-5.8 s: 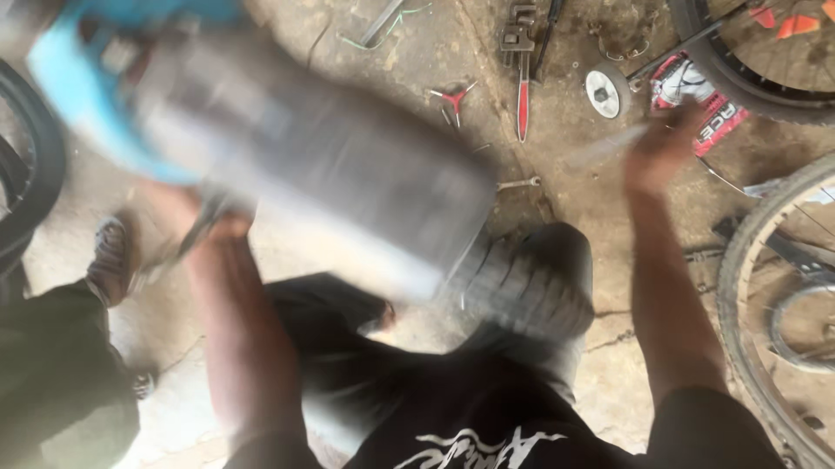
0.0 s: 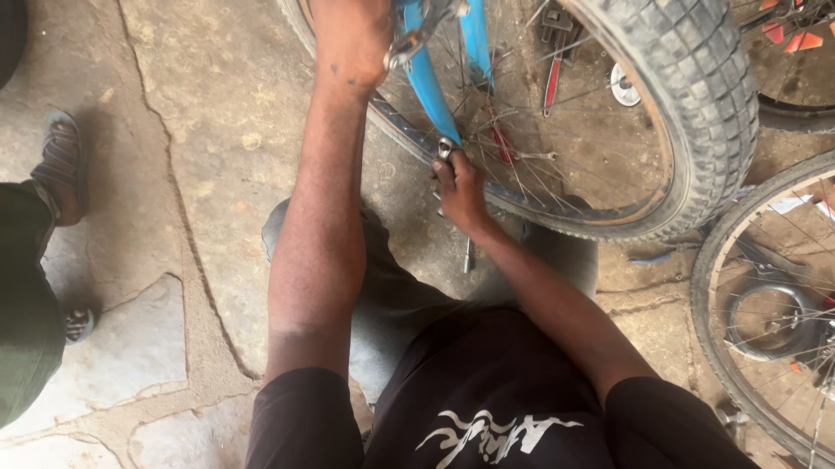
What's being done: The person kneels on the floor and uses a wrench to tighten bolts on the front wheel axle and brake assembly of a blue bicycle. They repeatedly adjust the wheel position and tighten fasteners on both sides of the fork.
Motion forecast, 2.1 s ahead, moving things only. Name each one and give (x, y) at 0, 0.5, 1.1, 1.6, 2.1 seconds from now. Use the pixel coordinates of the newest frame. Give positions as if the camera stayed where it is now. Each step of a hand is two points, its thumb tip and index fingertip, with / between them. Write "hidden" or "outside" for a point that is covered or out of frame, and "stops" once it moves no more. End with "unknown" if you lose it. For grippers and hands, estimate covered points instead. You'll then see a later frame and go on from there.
silver combination wrench: (446, 163) (483, 167) (469, 204) (528, 154) (582, 107)
right hand: (438, 164)/(438, 167) (486, 179)/(491, 172) (513, 242)/(501, 213) (586, 60)/(586, 47) outside

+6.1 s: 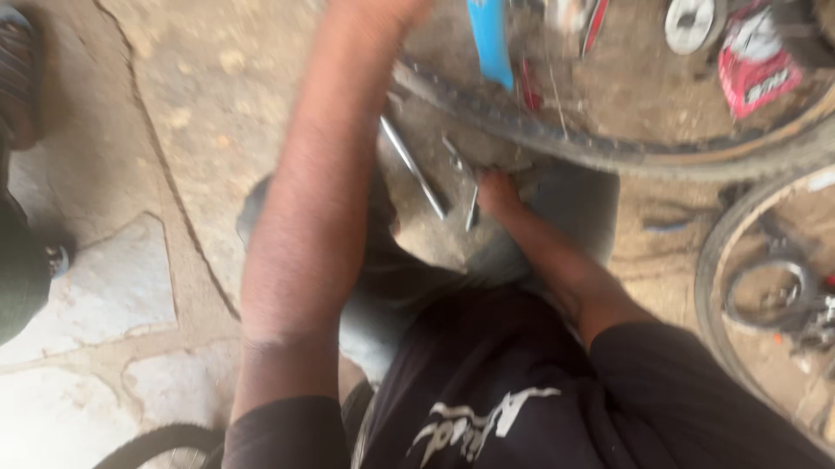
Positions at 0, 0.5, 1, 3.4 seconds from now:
silver combination wrench: (471, 171) (496, 161) (558, 143) (551, 137)
right hand: (479, 192)/(482, 180) (500, 176)/(498, 162) (556, 150)/(557, 139) (528, 139)/(542, 131)

